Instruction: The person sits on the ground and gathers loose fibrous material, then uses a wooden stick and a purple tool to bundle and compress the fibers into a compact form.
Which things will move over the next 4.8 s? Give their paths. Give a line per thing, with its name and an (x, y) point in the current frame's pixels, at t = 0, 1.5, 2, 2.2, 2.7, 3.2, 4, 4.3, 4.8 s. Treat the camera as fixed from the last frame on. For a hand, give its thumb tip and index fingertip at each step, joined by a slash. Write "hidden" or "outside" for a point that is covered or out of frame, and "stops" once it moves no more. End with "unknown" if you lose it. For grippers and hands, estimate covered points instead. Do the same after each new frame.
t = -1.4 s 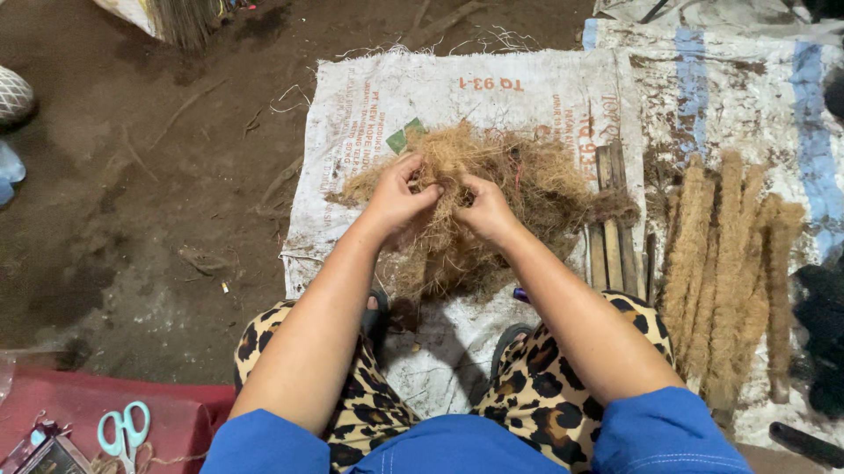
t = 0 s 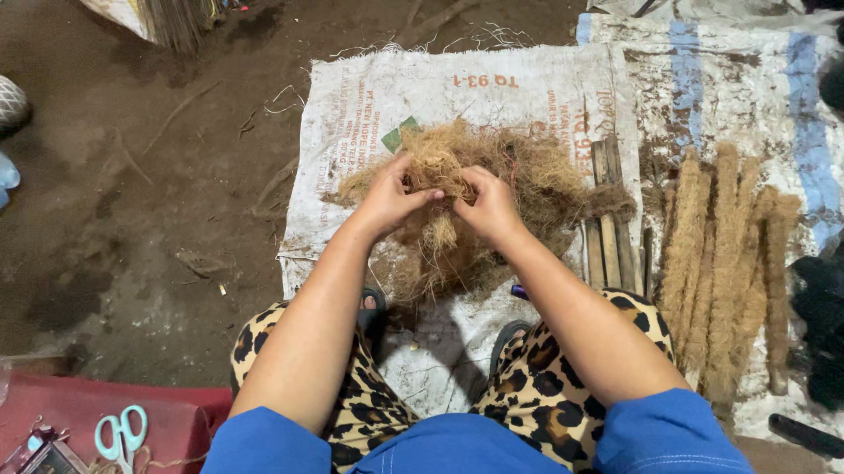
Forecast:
wooden stick: hidden (458, 172) (442, 184) (431, 230) (448, 250) (426, 253) (399, 237) (404, 237) (418, 245)
golden coconut fiber clump: (438, 178) (433, 181) (448, 183) (466, 174) (479, 159) (482, 141) (456, 66) (431, 152) (344, 191)
left hand: (442, 194)/(424, 153) (396, 156)/(387, 138) (455, 175)/(437, 159) (444, 175)/(426, 162) (468, 207)/(447, 197) (441, 177)/(433, 144) (398, 186)/(379, 144) (404, 189)/(394, 147) (433, 196)/(430, 163)
right hand: (454, 201)/(456, 169) (448, 187)/(460, 158) (455, 206)/(452, 172) (489, 179)/(490, 171) (503, 154)/(497, 138) (512, 141)/(510, 133) (486, 93)/(491, 82) (467, 167)/(456, 149) (531, 232)/(536, 178)

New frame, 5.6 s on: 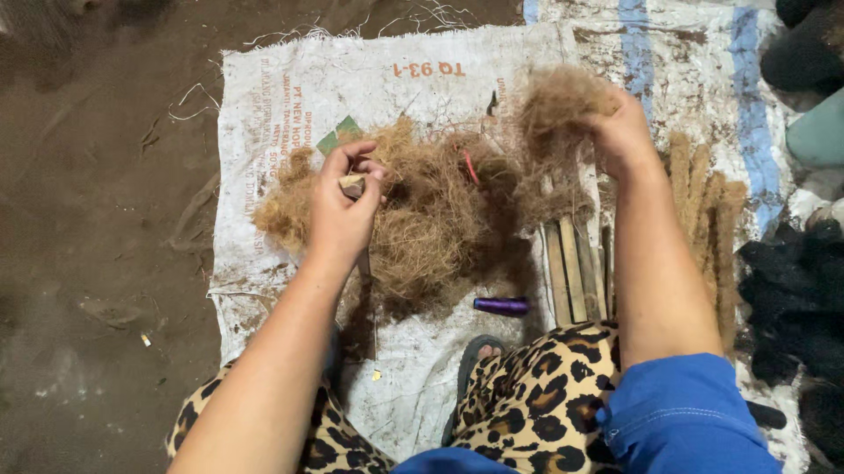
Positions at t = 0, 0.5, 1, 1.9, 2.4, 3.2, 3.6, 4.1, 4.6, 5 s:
wooden stick: (363, 257) (386, 173) (362, 162) (362, 243) (349, 248) (344, 238) (358, 255) (361, 246) stops
brown coconut fiber clump: (561, 112) (438, 145) (343, 182) (297, 207) (299, 224) (336, 219) (347, 231) (367, 224) (362, 230) (370, 229)
left hand: (376, 172)/(372, 147) (426, 175)/(408, 134) (387, 153)/(377, 141) (377, 150)/(357, 156) (376, 147)/(359, 150) (374, 160)/(356, 132) (411, 185)/(380, 149) (400, 181)/(398, 157) (395, 172)/(380, 152) (387, 166)/(381, 146)
right hand: (576, 118)/(577, 83) (493, 138)/(488, 102) (436, 152)/(436, 131) (420, 156)/(443, 122) (427, 163)/(443, 121) (452, 143)/(460, 118) (417, 169)/(427, 128) (426, 171)/(427, 140) (430, 166)/(429, 135) (439, 158)/(443, 126)

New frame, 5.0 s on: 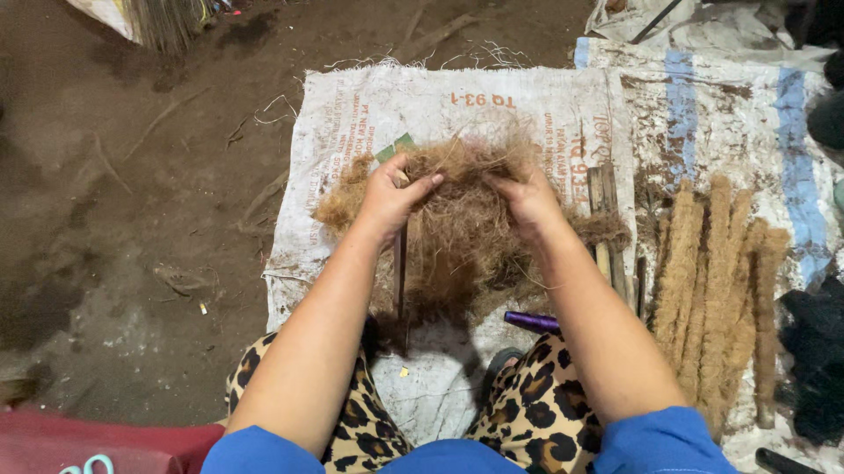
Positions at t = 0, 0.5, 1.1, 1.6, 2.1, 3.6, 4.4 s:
wooden stick: (401, 250) (404, 253) (411, 252) (425, 244) (426, 243) (435, 195) (425, 260)
brown coconut fiber clump: (466, 184) (462, 182) (452, 170) (460, 179) (463, 186) (460, 182) (448, 188)
left hand: (437, 183)/(433, 165) (446, 184)/(431, 157) (437, 172)/(397, 141) (439, 184)/(433, 169) (443, 188)/(435, 169) (443, 193)/(444, 168) (426, 173)/(429, 163)
right hand: (485, 181)/(491, 153) (459, 192)/(470, 164) (439, 189)/(458, 164) (448, 185)/(462, 173) (459, 186)/(447, 181) (462, 178)/(454, 164) (465, 196)/(454, 176)

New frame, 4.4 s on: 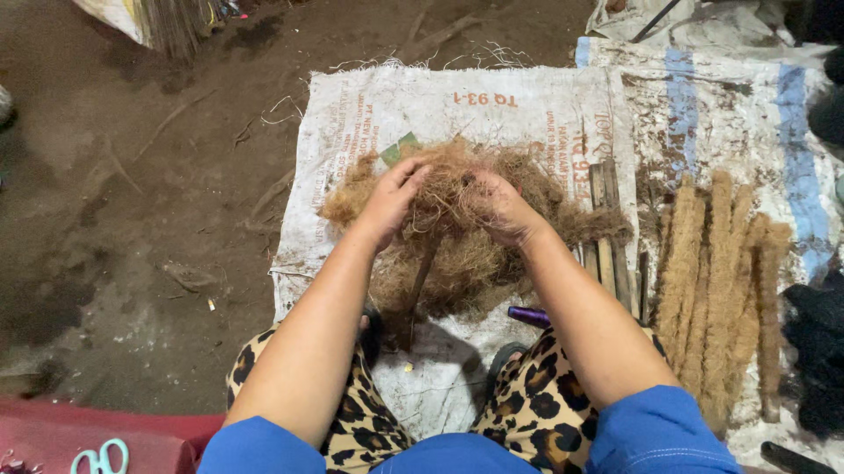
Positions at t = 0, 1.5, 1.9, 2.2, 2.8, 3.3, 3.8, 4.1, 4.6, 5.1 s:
wooden stick: (426, 261) (416, 266) (412, 272) stops
brown coconut fiber clump: (448, 188) (442, 180) (438, 175) (444, 182) (450, 183) (445, 193) (442, 190) (448, 193) (447, 199) (450, 200)
left hand: (426, 174)/(429, 164) (448, 202)/(427, 151) (440, 192)/(421, 155) (452, 206)/(438, 168) (455, 211)/(441, 170) (454, 219)/(447, 175) (460, 220)/(443, 184) (455, 218)/(448, 186) (460, 224)/(455, 196) (460, 225)/(453, 186)
right hand: (465, 196)/(455, 176) (451, 195)/(455, 167) (454, 205)/(464, 156) (429, 201)/(448, 148) (454, 170)/(464, 150) (448, 201)/(437, 165) (450, 201)/(462, 193) (472, 187)/(482, 187) (453, 187)/(451, 179) (466, 178)/(471, 175)

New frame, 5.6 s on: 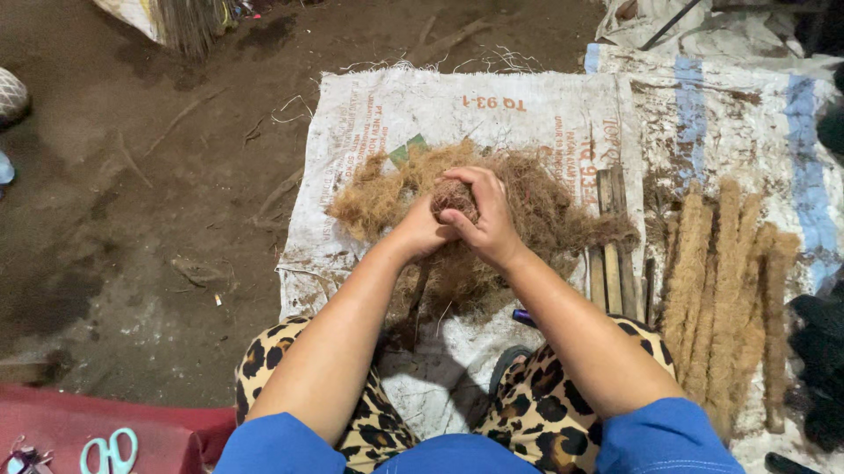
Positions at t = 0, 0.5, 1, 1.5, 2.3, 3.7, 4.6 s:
brown coconut fiber clump: (452, 201) (450, 198) (449, 201) (438, 197) (445, 202) (434, 191) (435, 194)
left hand: (470, 227)/(468, 203) (470, 232)/(470, 200) (454, 216)/(443, 156) (456, 210)/(469, 185) (462, 231)/(468, 191) (448, 190)/(442, 176) (462, 206)/(437, 179)
right hand: (448, 209)/(451, 173) (429, 219)/(433, 185) (428, 215)/(436, 192) (420, 232)/(438, 182) (442, 250)/(459, 202) (445, 224)/(452, 216) (433, 240)/(434, 208)

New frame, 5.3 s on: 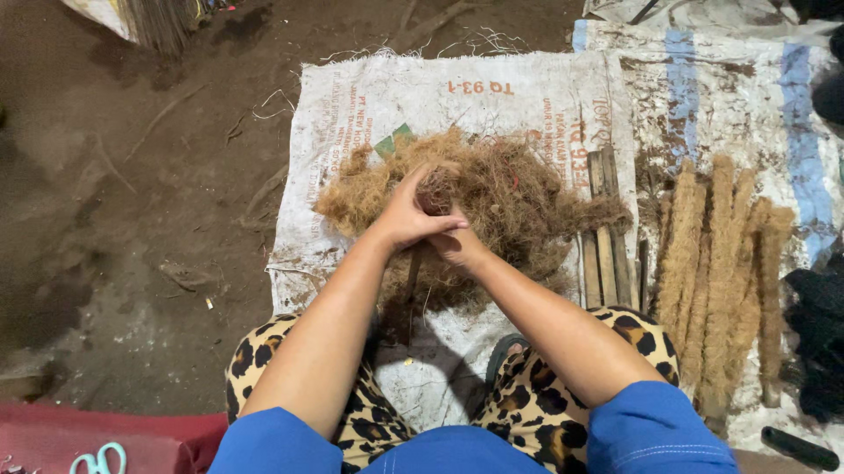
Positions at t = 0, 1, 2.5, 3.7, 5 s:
wooden stick: (414, 267) (417, 271) (423, 283) (424, 282) (388, 264)
brown coconut fiber clump: (437, 192) (450, 195) (441, 214) (431, 190) (385, 169)
purple thread spool: (515, 301) (515, 301) (522, 322) (524, 191) (550, 121)
left hand: (465, 223)/(447, 168) (466, 217)/(469, 207) (461, 243)/(450, 212) (456, 205)/(457, 184) (348, 177)/(396, 179)
right hand: (420, 226)/(422, 214) (426, 214)/(458, 151) (533, 327)/(535, 315) (545, 192)/(511, 190) (541, 138)/(553, 123)

